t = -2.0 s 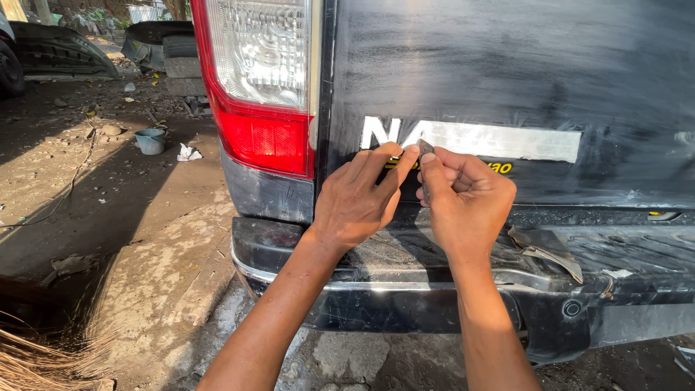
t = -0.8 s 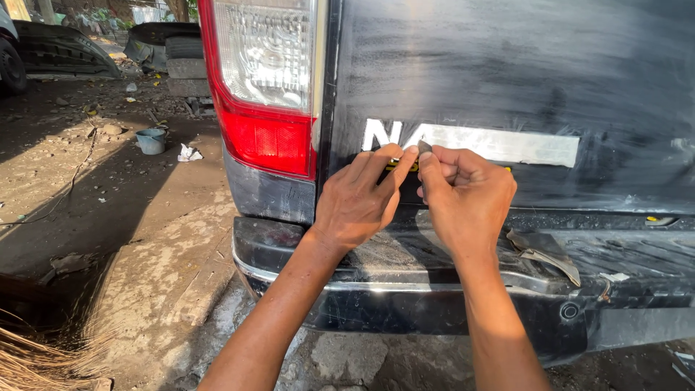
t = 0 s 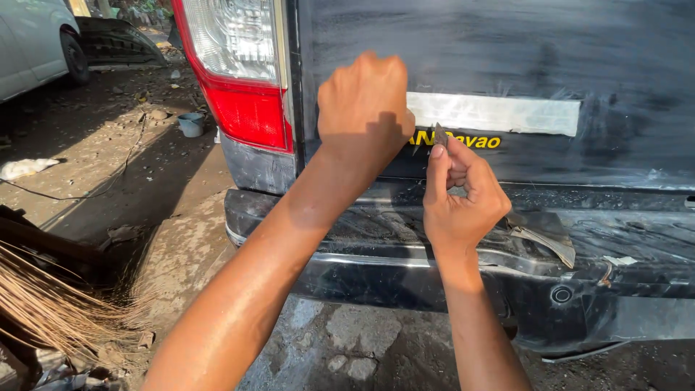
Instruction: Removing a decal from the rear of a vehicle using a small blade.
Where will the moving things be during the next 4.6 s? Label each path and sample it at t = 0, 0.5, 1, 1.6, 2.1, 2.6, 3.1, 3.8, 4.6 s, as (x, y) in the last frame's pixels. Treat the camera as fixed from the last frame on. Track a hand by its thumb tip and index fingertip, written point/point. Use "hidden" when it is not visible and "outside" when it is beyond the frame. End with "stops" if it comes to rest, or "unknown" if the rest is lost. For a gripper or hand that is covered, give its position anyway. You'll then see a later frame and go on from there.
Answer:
small metal blade: (440, 136) (436, 136) (404, 123) (396, 121) (407, 116) (384, 123) (375, 121) (382, 120) (385, 117)
left hand: (390, 110)/(387, 93) (386, 107)/(371, 91) (357, 158)/(347, 128) (349, 160)/(341, 129) (364, 168)/(377, 120) (372, 167)/(377, 117) (368, 166)/(374, 120) stops
right hand: (439, 146)/(451, 139) (436, 146)/(444, 138) (410, 132)/(415, 125) (398, 131)/(404, 124) (411, 131)/(420, 110) (392, 137)/(394, 121) (380, 132)/(381, 116) (395, 131)/(392, 117) (398, 125)/(395, 112)

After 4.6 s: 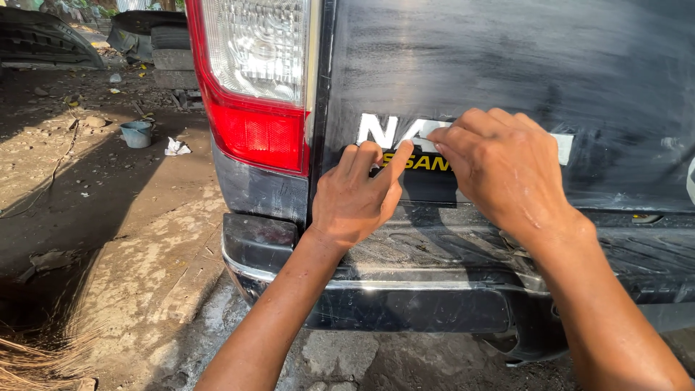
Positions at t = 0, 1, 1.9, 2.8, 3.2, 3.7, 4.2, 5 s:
small metal blade: (428, 139) (425, 144) (416, 139) (436, 198) (445, 194) (451, 194) (447, 194) (453, 195)
left hand: (393, 181)/(409, 143) (392, 179)/(408, 141) (391, 182)/(407, 143) (399, 177)/(418, 142) (426, 166)/(432, 139) (445, 154)/(436, 145) (446, 134)/(430, 149) (450, 153)/(430, 151)
right hand: (441, 147)/(437, 135) (450, 162)/(436, 146) (427, 149)/(438, 161) (441, 209)/(448, 206) (449, 203)/(455, 205) (455, 201)/(461, 202) stops

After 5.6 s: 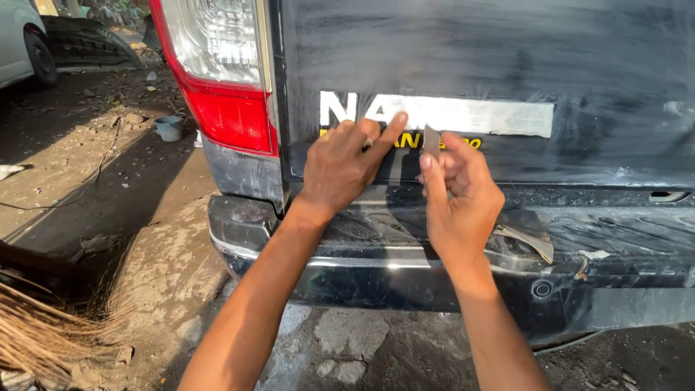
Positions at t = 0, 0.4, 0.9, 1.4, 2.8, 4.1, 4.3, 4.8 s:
small metal blade: (431, 142) (400, 108) (390, 107) (392, 110) (395, 127) (392, 104) stops
left hand: (386, 142)/(403, 110) (378, 135)/(384, 111) (376, 129)/(377, 92) (378, 127)/(377, 91) (374, 128)/(374, 92) (383, 131)/(375, 92) stops
right hand: (426, 158)/(444, 137) (408, 123)/(410, 104) (395, 126)/(394, 108) (397, 129)/(398, 111) (400, 145)/(400, 128) (403, 120)/(401, 113) (400, 125)/(395, 115) (402, 121)/(402, 108)

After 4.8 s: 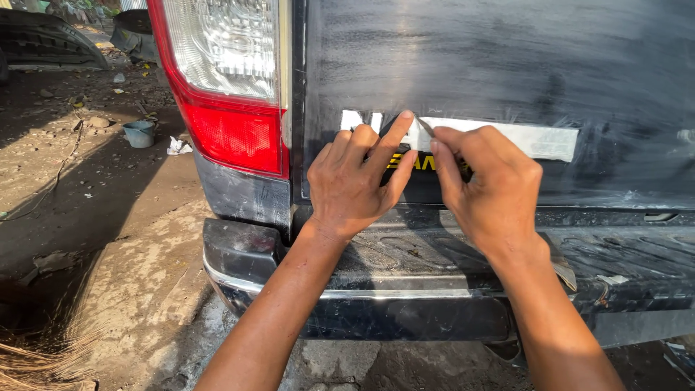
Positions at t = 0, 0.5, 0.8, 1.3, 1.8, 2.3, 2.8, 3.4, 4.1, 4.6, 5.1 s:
small metal blade: (427, 128) (430, 126) (425, 139) (424, 151) (428, 159) (467, 171) (478, 169) (474, 166) (431, 137) (425, 143) (431, 157)
left hand: (412, 152)/(410, 112) (413, 152)/(412, 111) (412, 151)/(410, 111) (412, 150)/(408, 111) (413, 150)/(411, 110) (428, 131)/(410, 118) (436, 155)/(434, 142) (432, 160)/(434, 124) (412, 151)/(426, 117) (410, 147)/(418, 117) (406, 154)/(419, 127)
right hand: (438, 143)/(440, 130) (440, 143)/(441, 125) (433, 161)/(434, 146) (427, 173)/(432, 158) (431, 177)/(441, 173) (465, 182)/(477, 180) (475, 179)/(488, 178) (466, 180)/(488, 166) (431, 155)/(437, 140) (430, 161)/(431, 153) (430, 175)/(433, 168)

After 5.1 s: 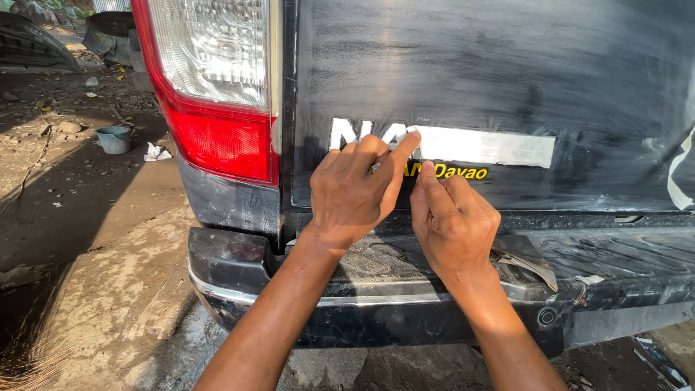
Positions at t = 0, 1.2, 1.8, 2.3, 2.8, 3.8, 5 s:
small metal blade: (421, 160) (421, 145) (421, 152) (420, 141) (420, 152) (425, 152) (426, 157)
left hand: (398, 156)/(412, 131) (413, 143)/(413, 128) (399, 159)/(409, 130) (401, 157)/(414, 130) (398, 159)/(408, 130) (423, 145)/(413, 137) (414, 138)/(413, 133)
right hand: (421, 177)/(424, 169) (424, 163)/(429, 149) (422, 173)/(425, 165) (423, 160)/(426, 148) (423, 174)/(424, 165) (428, 181)/(430, 164) (426, 176)/(429, 170)

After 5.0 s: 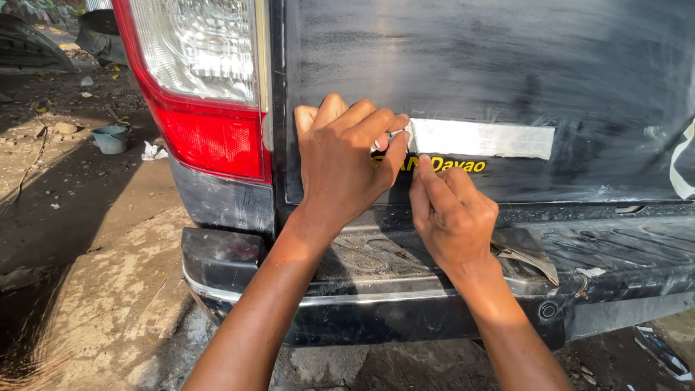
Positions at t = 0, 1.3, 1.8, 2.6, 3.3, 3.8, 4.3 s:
small metal blade: (417, 152) (411, 148) (411, 158) (405, 132) (407, 136) (411, 153) (421, 161)
left hand: (404, 132)/(402, 128) (397, 145)/(398, 120) (390, 147)/(395, 123) (392, 147)/(393, 119) (394, 147)/(394, 118) (393, 148)/(393, 119) (401, 147)/(402, 118)
right hand: (418, 172)/(420, 166) (414, 172)/(414, 161) (414, 180)/(415, 172) (408, 152)/(411, 137) (409, 157)/(412, 143) (415, 177)/(417, 167) (425, 176)/(432, 161)

